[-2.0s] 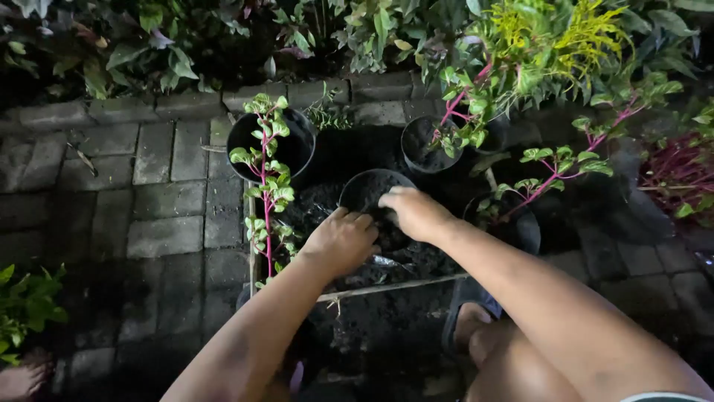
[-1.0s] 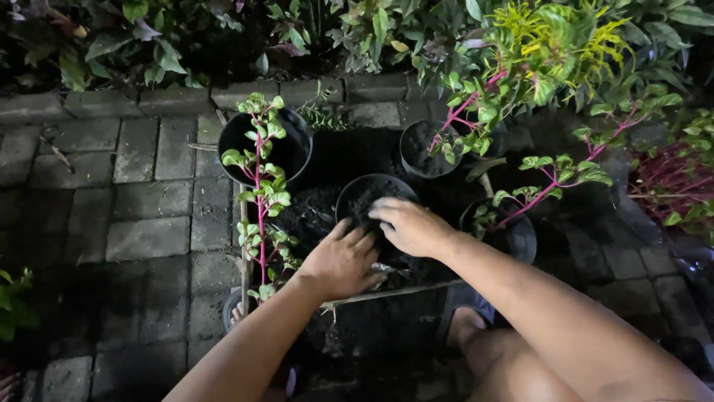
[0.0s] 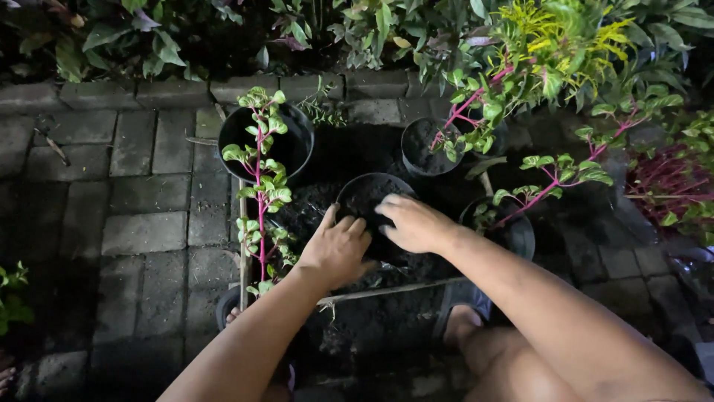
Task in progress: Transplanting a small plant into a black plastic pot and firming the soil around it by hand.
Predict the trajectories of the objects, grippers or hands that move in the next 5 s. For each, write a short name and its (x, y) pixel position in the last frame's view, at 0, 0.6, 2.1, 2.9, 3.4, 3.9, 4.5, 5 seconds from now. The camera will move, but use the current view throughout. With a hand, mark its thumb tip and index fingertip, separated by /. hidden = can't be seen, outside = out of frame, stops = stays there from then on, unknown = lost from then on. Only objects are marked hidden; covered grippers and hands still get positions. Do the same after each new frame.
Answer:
left hand: (378, 267)/(363, 239) (369, 262)/(360, 218) (372, 260)/(363, 214) (377, 262)/(378, 232) (374, 261)/(383, 230) (383, 267)/(388, 230) (373, 263)/(371, 224) (366, 261)/(366, 221)
right hand: (381, 228)/(379, 215) (376, 233)/(373, 216) (376, 248)/(376, 221) (406, 199)/(396, 189) (405, 201)/(393, 193) (397, 215)/(387, 209) (419, 223)/(417, 215) (410, 228)/(411, 223)

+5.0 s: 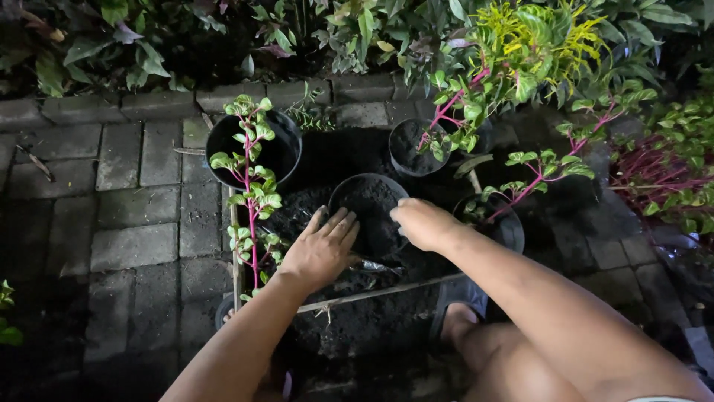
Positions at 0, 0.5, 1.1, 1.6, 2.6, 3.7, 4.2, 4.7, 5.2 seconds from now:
left hand: (360, 264)/(358, 225) (357, 263)/(355, 223) (353, 267)/(355, 232) (350, 267)/(350, 232) (371, 280)/(378, 244) (359, 263)/(355, 221) (360, 265)/(352, 213) (350, 256)/(351, 212) (353, 261)/(354, 214)
right hand: (401, 230)/(402, 225) (386, 227)/(386, 225) (363, 251)/(362, 218) (370, 249)/(372, 237) (375, 198)/(377, 174) (363, 230)/(361, 219) (361, 231)/(368, 236) (358, 237)/(369, 241) (358, 259)/(366, 236)

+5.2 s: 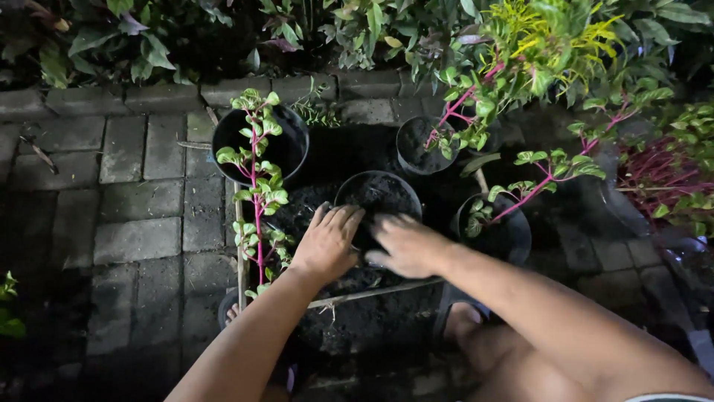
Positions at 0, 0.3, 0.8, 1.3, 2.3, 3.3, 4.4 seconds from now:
left hand: (359, 259)/(361, 212) (358, 262)/(360, 212) (386, 272)/(372, 227) (381, 274)/(365, 224) (370, 260)/(375, 228) (373, 271)/(372, 237) (390, 249)/(375, 233)
right hand: (365, 257)/(373, 234) (363, 267)/(370, 233) (378, 214)/(366, 197) (379, 237)/(387, 232) (384, 223)/(383, 219) (393, 232)/(394, 229) (409, 228)/(400, 220)

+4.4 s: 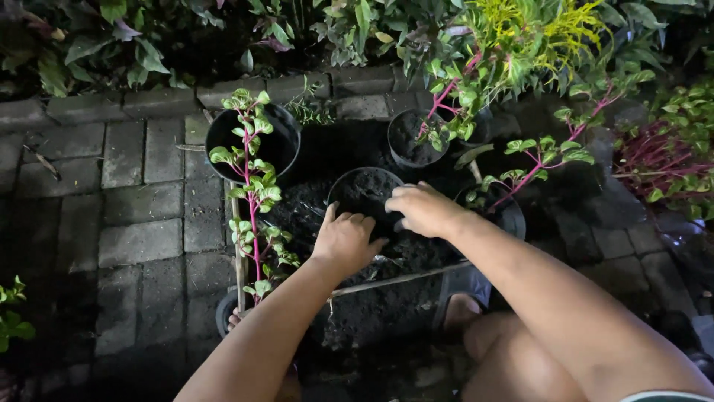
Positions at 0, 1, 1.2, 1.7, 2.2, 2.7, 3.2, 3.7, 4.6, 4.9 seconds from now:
left hand: (384, 243)/(369, 228) (361, 259)/(357, 235) (370, 265)/(360, 236) (366, 261)/(362, 236) (366, 261)/(363, 230) (359, 259)/(362, 230) (354, 253)/(359, 233) (373, 253)/(371, 237) (381, 249)/(357, 226) (379, 256)/(359, 228)
right hand: (402, 221)/(393, 214) (402, 243)/(381, 233) (379, 211)/(380, 201) (377, 194)/(375, 191) (407, 165)/(408, 155) (371, 247)/(380, 233) (367, 257)/(374, 229) (368, 214)/(368, 194) (379, 206)/(372, 190) (374, 211)/(371, 200)

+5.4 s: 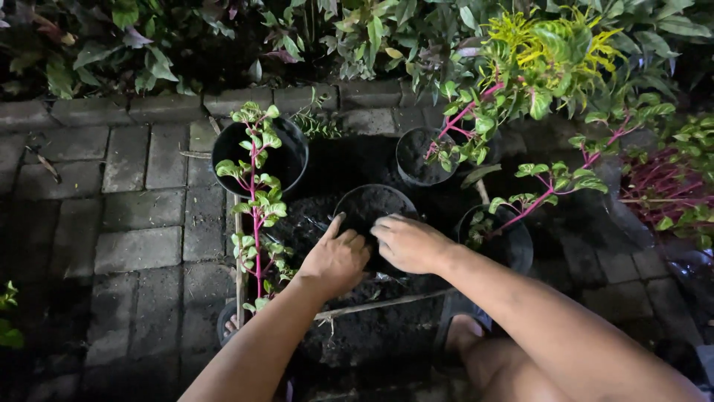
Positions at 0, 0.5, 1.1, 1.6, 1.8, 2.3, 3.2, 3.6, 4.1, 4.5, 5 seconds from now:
left hand: (365, 276)/(361, 256) (368, 275)/(360, 249) (358, 274)/(356, 239) (370, 276)/(374, 240) (372, 276)/(372, 242) (370, 277)/(369, 246) (368, 274)/(371, 248) (365, 276)/(364, 246) (363, 271)/(367, 241) (380, 271)/(365, 244) (383, 274)/(371, 247)
right hand: (378, 239)/(381, 241) (372, 240)/(369, 232) (365, 259)/(380, 259) (384, 259)/(380, 246) (390, 269)/(382, 246) (389, 273)/(379, 245) (382, 218)/(370, 206) (386, 265)/(390, 255) (376, 276)/(380, 247) (385, 217)/(379, 204) (389, 208)/(380, 195)

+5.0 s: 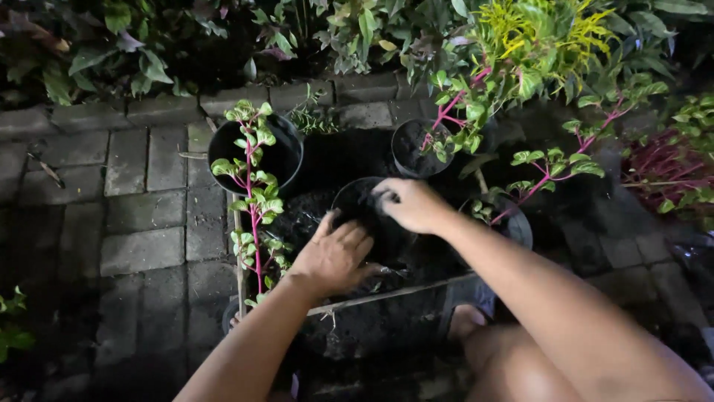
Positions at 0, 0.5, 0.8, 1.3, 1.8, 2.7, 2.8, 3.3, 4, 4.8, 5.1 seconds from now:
left hand: (380, 268)/(368, 242) (368, 271)/(363, 246) (367, 273)/(362, 248) (350, 277)/(361, 246) (362, 285)/(371, 259) (370, 273)/(365, 249) (367, 269)/(364, 249) (365, 269)/(362, 250) (378, 267)/(381, 247) (377, 268)/(377, 248) (386, 265)/(385, 250)
right hand: (384, 202)/(375, 190) (398, 265)/(388, 245) (395, 262)/(382, 242) (395, 224)/(390, 219) (381, 226)/(375, 223) (386, 225)/(379, 227) (386, 225)/(382, 230) (383, 228)/(378, 231) (394, 230)/(380, 229) (390, 227)/(376, 230) (401, 229)/(384, 229)

